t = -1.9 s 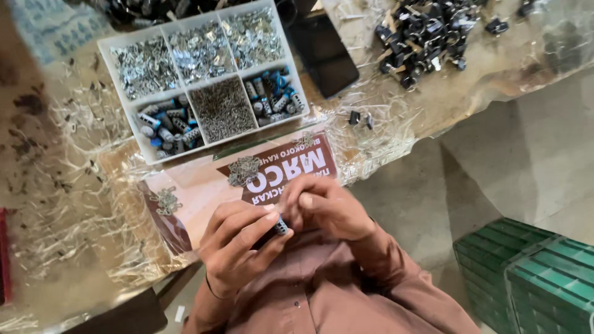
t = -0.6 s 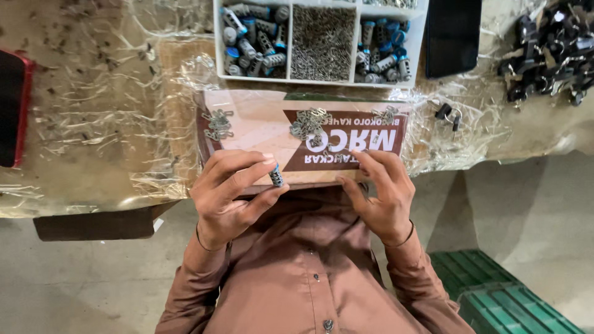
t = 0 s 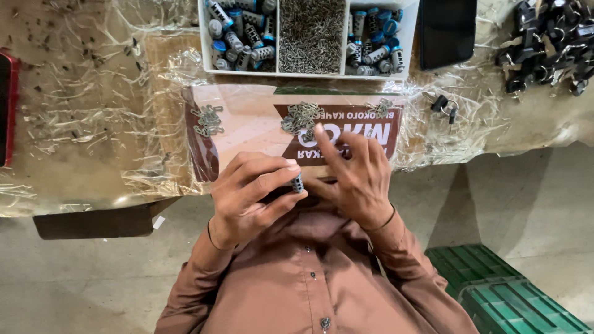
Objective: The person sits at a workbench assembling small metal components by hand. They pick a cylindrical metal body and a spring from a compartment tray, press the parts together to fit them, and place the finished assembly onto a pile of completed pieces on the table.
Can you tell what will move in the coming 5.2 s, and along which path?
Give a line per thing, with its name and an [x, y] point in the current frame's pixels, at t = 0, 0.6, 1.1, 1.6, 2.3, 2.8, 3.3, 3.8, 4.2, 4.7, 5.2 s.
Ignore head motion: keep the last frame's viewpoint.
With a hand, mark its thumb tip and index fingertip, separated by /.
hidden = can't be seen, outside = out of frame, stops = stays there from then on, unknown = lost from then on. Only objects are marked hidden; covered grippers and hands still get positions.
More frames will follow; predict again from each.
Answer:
grey lock cylinder with blue cap: [297, 183] [303, 188] [317, 193] [313, 198] [319, 200] [305, 185] [341, 188] [330, 198] [342, 197] [345, 189] [360, 198]
left hand: [302, 193]/[294, 169] [311, 198]/[303, 176] [319, 205]/[314, 176] [312, 205]/[308, 182] [315, 212]/[317, 189] [310, 198]/[299, 171] [339, 201]/[339, 174] [331, 205]/[329, 180] [333, 206]/[343, 186] [347, 206]/[343, 174] [356, 209]/[360, 183]
right hand: [303, 180]/[323, 133] [338, 184]/[340, 177] [332, 205]/[337, 192] [336, 190]/[344, 187] [334, 201]/[337, 181] [344, 155]/[346, 130] [357, 186]/[362, 184] [339, 189]/[345, 185] [347, 192]/[354, 179] [355, 176]/[379, 139] [373, 205]/[386, 203]

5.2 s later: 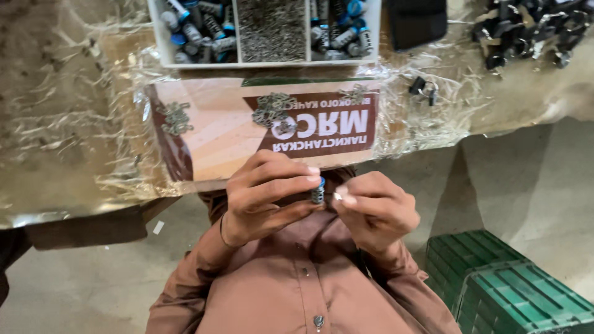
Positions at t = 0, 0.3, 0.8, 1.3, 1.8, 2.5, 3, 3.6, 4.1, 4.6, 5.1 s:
grey lock cylinder with blue cap: [317, 191] [304, 197] [293, 193] [286, 184] [283, 190] [256, 188] [248, 182] [281, 193] [275, 194] [256, 190] [255, 183]
left hand: [317, 202]/[314, 178] [308, 205]/[300, 182] [297, 201]/[289, 178] [285, 194]/[281, 171] [286, 202]/[276, 173] [262, 199]/[246, 173] [257, 195]/[237, 169] [285, 208]/[273, 181] [279, 204]/[266, 181] [263, 203]/[245, 178] [267, 199]/[247, 169]
right hand: [337, 197]/[347, 195] [314, 193]/[319, 194] [303, 188]/[306, 183] [306, 185]/[312, 183] [300, 185]/[303, 181] [274, 166]/[282, 143] [275, 173]/[278, 152] [306, 191]/[311, 181] [294, 195]/[295, 192] [275, 177]/[285, 151] [291, 184]/[292, 178]

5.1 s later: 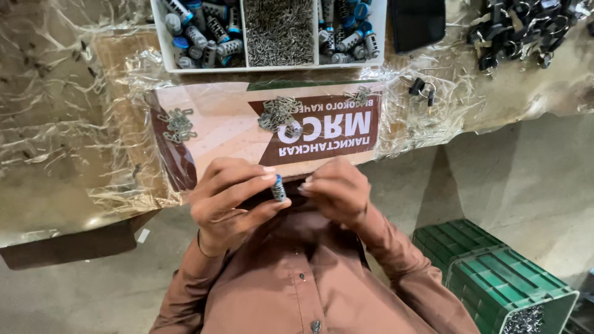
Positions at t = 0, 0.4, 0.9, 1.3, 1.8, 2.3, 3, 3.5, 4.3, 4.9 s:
grey lock cylinder with blue cap: [278, 188] [290, 192] [290, 189] [278, 198] [148, 212] [227, 197] [292, 204] [301, 189] [316, 162] [312, 184]
black-headed keys on a ring: [421, 90] [421, 90] [421, 90] [421, 90] [421, 90] [421, 90] [421, 90] [421, 90] [404, 124] [330, 174]
left hand: [288, 203]/[271, 175] [294, 204]/[284, 178] [290, 199]/[285, 178] [279, 205]/[270, 182] [177, 221]/[132, 202] [240, 211]/[212, 183] [297, 218]/[285, 188] [302, 202]/[292, 175] [310, 170]/[314, 154] [307, 190]/[310, 175]
right hand: [305, 186]/[308, 181] [304, 197]/[318, 194] [302, 192]/[297, 194] [297, 190]/[298, 177] [193, 150]/[183, 109] [280, 187]/[281, 185] [313, 201]/[331, 192] [324, 190]/[330, 159] [414, 128]/[422, 119] [325, 179]/[328, 167]

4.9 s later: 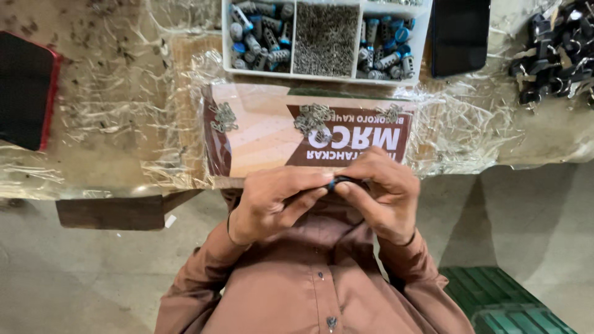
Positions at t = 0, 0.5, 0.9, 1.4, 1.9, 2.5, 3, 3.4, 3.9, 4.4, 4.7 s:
black-headed keys on a ring: hidden hidden hidden hidden [532, 110] [449, 120] [451, 126] [457, 100] stops
grey lock cylinder with blue cap: hidden hidden hidden hidden hidden hidden hidden [400, 48] [381, 127] [298, 16] [302, 11]
left hand: [322, 191]/[327, 176] [305, 190]/[305, 178] [259, 164]/[247, 147] [281, 158]/[270, 136] [316, 141]/[314, 128] [356, 49]/[355, 50] [363, 50]/[369, 51] [400, 63]/[399, 47] [371, 155]/[388, 105] [309, 34]/outside [309, 35]/outside
right hand: [341, 184]/[345, 173] [340, 192]/[341, 179] [457, 102]/[479, 10] [525, 19]/[548, 19] [560, 104]/[543, 98] [456, 111]/[471, 107] [453, 114]/[463, 106] [474, 94]/[499, 81] [391, 117]/[395, 110] [309, 27]/[317, 8] [326, 20]/[326, 7]

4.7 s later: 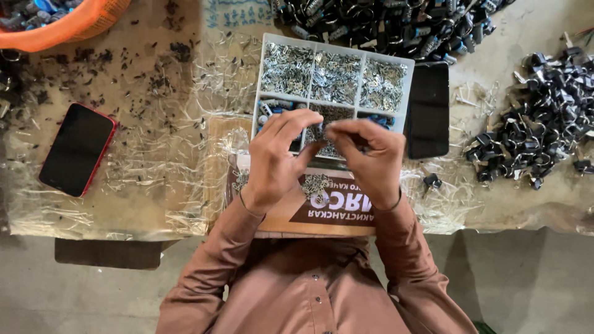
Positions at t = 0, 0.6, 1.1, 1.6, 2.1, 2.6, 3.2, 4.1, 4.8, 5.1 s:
right hand: [333, 133]/[333, 126] [330, 134]/[332, 128] [331, 134]/[328, 130] [327, 127]/[329, 114] [327, 115]/[334, 112] [327, 132]/[328, 137] [326, 132]/[326, 133] [326, 140]/[327, 136] [325, 124]/[327, 123] [325, 125]/[326, 120]

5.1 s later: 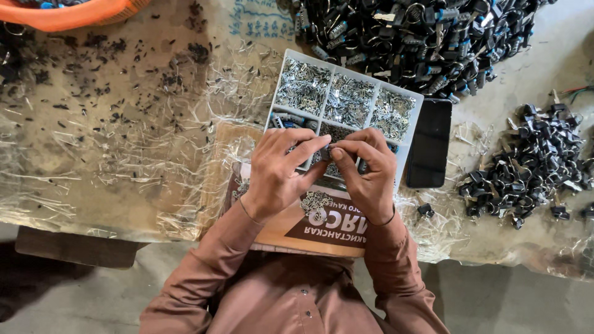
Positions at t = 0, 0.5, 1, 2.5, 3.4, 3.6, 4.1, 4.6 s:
grey lock cylinder with blue cap: [325, 151] [325, 153] [326, 154] [327, 157] [325, 149] [324, 149] [327, 155] [327, 168]
left hand: [324, 163]/[326, 137] [325, 162]/[328, 138] [325, 164]/[329, 140] [330, 167]/[328, 144] [325, 162]/[328, 134] [324, 158]/[325, 132] [319, 160]/[330, 142] [330, 184]/[323, 162]
right hand: [335, 150]/[337, 146] [333, 154]/[336, 148] [336, 153]/[335, 152] [335, 155]/[339, 152] [343, 145]/[346, 141] [334, 154]/[336, 149] [332, 159]/[336, 154] [333, 179]/[336, 161]

